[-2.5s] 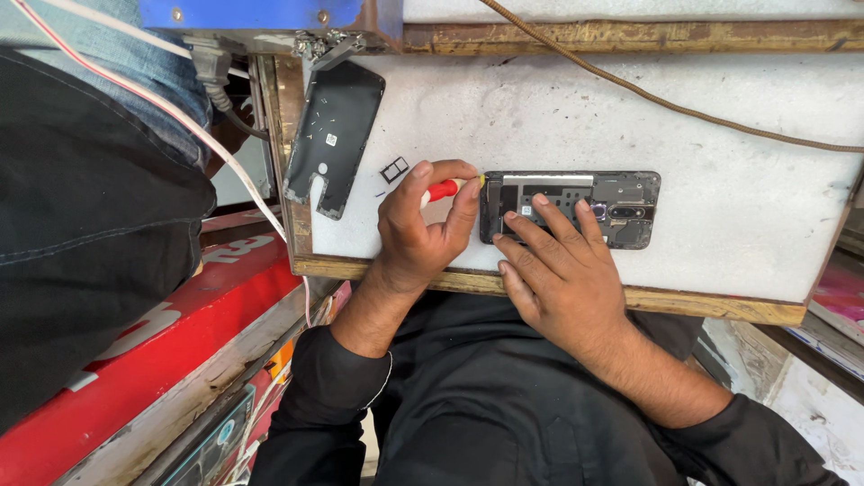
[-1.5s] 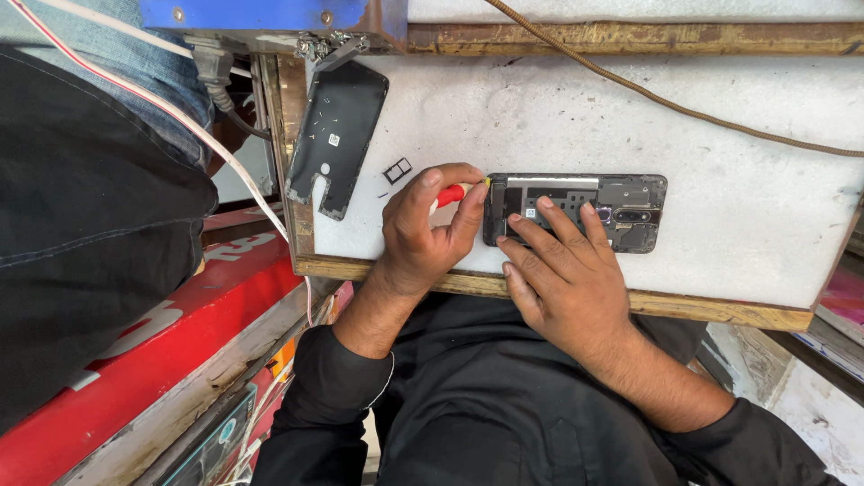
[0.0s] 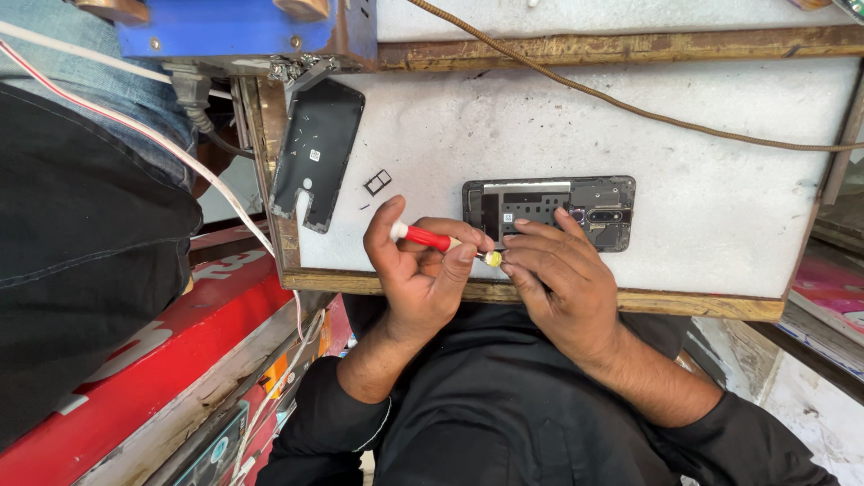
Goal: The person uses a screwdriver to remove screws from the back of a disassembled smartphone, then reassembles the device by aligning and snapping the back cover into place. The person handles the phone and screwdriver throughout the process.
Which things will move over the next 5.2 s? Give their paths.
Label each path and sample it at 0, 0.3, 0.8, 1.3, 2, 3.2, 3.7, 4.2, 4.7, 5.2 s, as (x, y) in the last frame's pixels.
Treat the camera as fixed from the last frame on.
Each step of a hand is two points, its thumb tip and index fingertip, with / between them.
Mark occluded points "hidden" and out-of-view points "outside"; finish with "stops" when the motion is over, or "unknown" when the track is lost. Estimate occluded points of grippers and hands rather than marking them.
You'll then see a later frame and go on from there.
red and white screwdriver: (439, 242) (453, 269) (451, 263) (445, 200) hidden hidden hidden hidden hidden (419, 212)
left hand: (468, 251)/(407, 201) (486, 270)/(425, 240) (481, 253)/(422, 239) (477, 195)/(428, 180) (486, 202)/(507, 169) (478, 194)/(502, 158) (485, 199)/(504, 157) (475, 181)/(491, 147) (488, 185)/(494, 155) (443, 218)/(389, 170)
right hand: (502, 265)/(507, 257) (504, 266)/(509, 262) (494, 274)/(509, 238) (507, 263)/(502, 240) (506, 262)/(496, 243) (501, 268)/(491, 256) (503, 269)/(492, 257) (502, 268)/(492, 256) (503, 271)/(491, 258) (520, 262)/(519, 243)

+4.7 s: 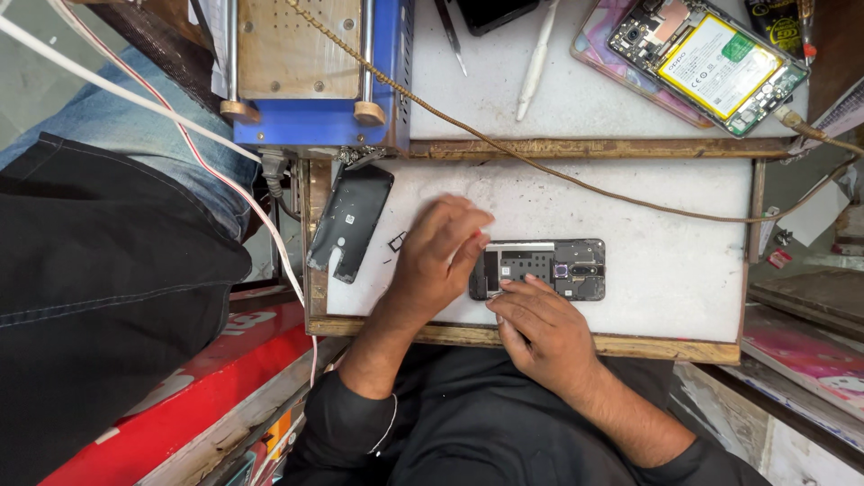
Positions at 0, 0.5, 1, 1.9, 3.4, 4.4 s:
red and white screwdriver: hidden (435, 264) (462, 284) (451, 289) (445, 304) hidden
left hand: (492, 242)/(497, 219) (454, 269)/(412, 230) (479, 295)/(449, 253) (470, 295)/(427, 260) (469, 304)/(427, 296) (475, 313)/(490, 290)
right hand: (503, 316)/(492, 304) (516, 308)/(515, 291) (511, 310)/(513, 299) (511, 302)/(516, 297) (532, 303)/(520, 298) (542, 305)/(529, 298)

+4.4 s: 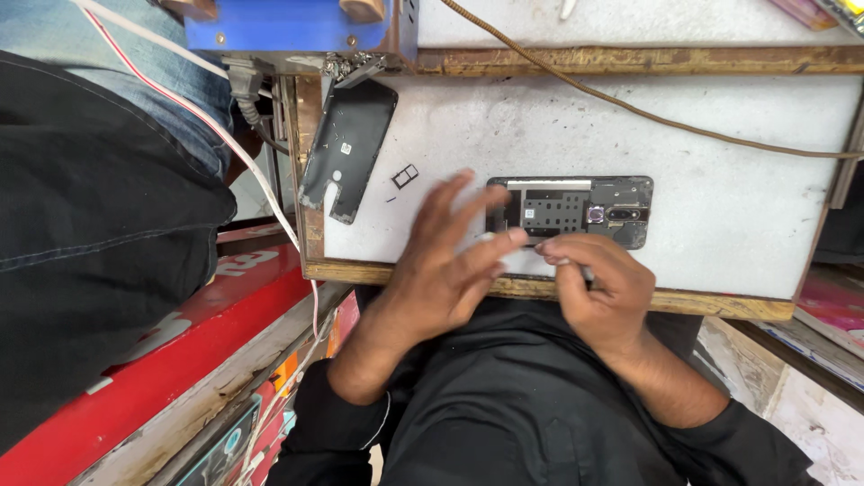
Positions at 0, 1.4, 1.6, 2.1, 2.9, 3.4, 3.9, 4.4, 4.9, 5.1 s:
red and white screwdriver: hidden hidden (405, 213) (387, 211) (421, 189) (427, 175) (445, 192) hidden hidden hidden
left hand: (491, 262)/(512, 237) (487, 255)/(517, 232) (437, 215)/(390, 176) (410, 215)/(347, 173) (442, 197)/(378, 144) (451, 183)/(388, 135) (473, 194)/(431, 159) (483, 229)/(507, 213) (487, 222)/(511, 193) (488, 219)/(523, 196)
right hand: (569, 255)/(554, 246) (574, 254)/(565, 233) stops

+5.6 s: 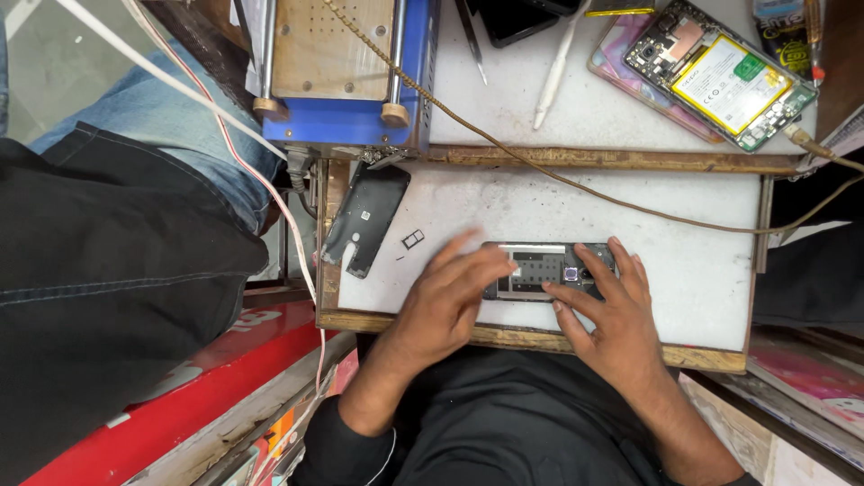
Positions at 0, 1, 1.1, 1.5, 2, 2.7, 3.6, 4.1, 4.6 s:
red and white screwdriver: hidden hidden hidden hidden (353, 251) (424, 234) stops
left hand: (483, 283)/(500, 256) (483, 271)/(496, 250) (483, 274)/(505, 252) (489, 268)/(514, 244) (373, 263)/(340, 219) (404, 258)/(392, 234) (240, 325)/(149, 308) outside outside
right hand: (557, 308)/(548, 288) (613, 282)/(602, 254) (614, 282)/(602, 256) (617, 281)/(605, 257) (623, 280)/(612, 256) (612, 278)/(606, 256) (617, 258)/(617, 235) (600, 224)/(596, 206) (618, 250)/(616, 229)

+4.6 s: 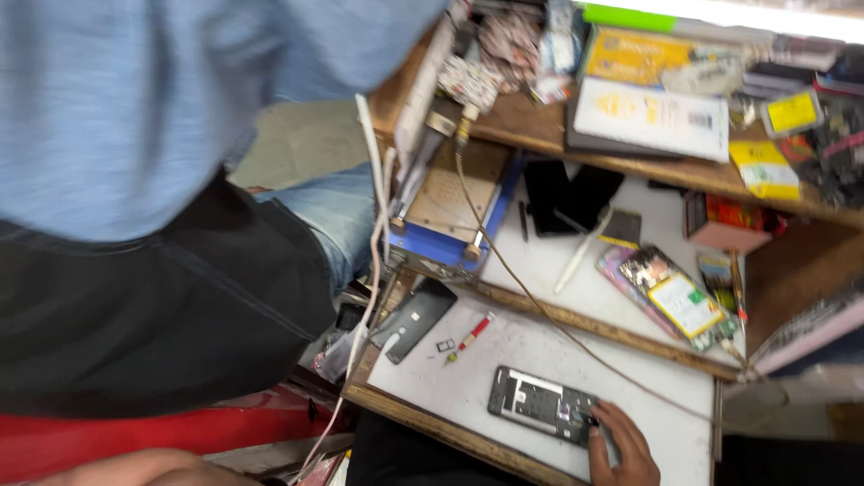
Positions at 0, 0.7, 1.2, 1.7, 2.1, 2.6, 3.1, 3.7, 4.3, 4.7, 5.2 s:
red and white screwdriver: (470, 337) (487, 330) (424, 341) (428, 349) (475, 368) (542, 387) (548, 393) (561, 418) (509, 372) (439, 346) (476, 367)
left hand: (170, 446)/(101, 449) (479, 346)/(477, 326) (432, 359)/(401, 315) (431, 368)/(413, 322) (484, 386)/(480, 361) (547, 413)/(537, 366) (549, 415)/(543, 374) (563, 435)/(569, 418) (512, 393)/(492, 343) (432, 366)/(431, 320) (482, 384)/(470, 345)
right hand: (598, 428)/(599, 409) (595, 442)/(596, 420) (567, 441)/(565, 419) (567, 440)/(571, 417) (571, 445)/(576, 423) (570, 444)/(576, 427) (571, 445)/(577, 430) (573, 445)/(577, 429) (572, 443)/(578, 428) (584, 445)/(591, 416) (577, 436)/(581, 410)

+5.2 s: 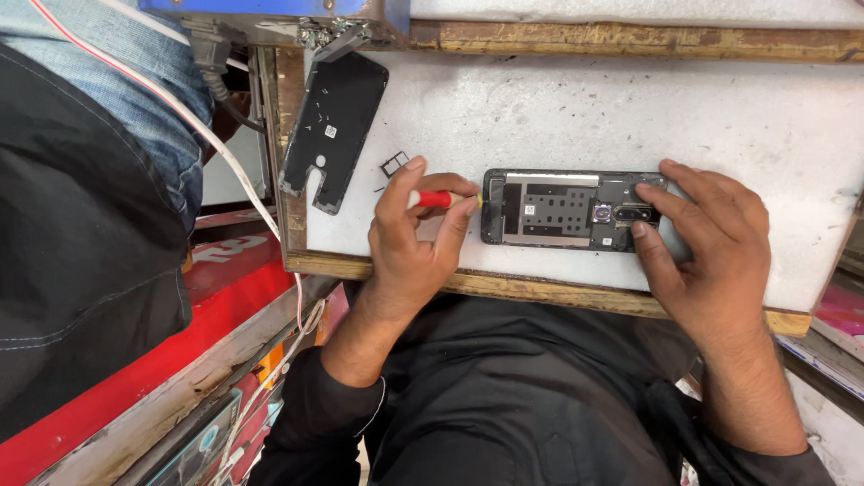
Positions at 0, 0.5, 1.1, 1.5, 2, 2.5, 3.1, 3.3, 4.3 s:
red and white screwdriver: (441, 200) (481, 206) hidden hidden hidden hidden hidden hidden (323, 203)
left hand: (468, 203)/(419, 164) (480, 227)/(492, 212) (492, 214)/(466, 205) (463, 213)/(486, 191) (466, 203)/(496, 159) (456, 214)/(493, 169) (490, 201)/(483, 187) (480, 205)/(485, 173) (337, 183)/(293, 164)
right hand: (637, 223)/(642, 185) (628, 215)/(638, 183) (631, 223)/(633, 184) (501, 223)/(502, 196) (506, 211)/(511, 184) (505, 213)/(510, 188) (507, 219)/(507, 190) (506, 214)/(514, 194) (439, 203)/(443, 188)

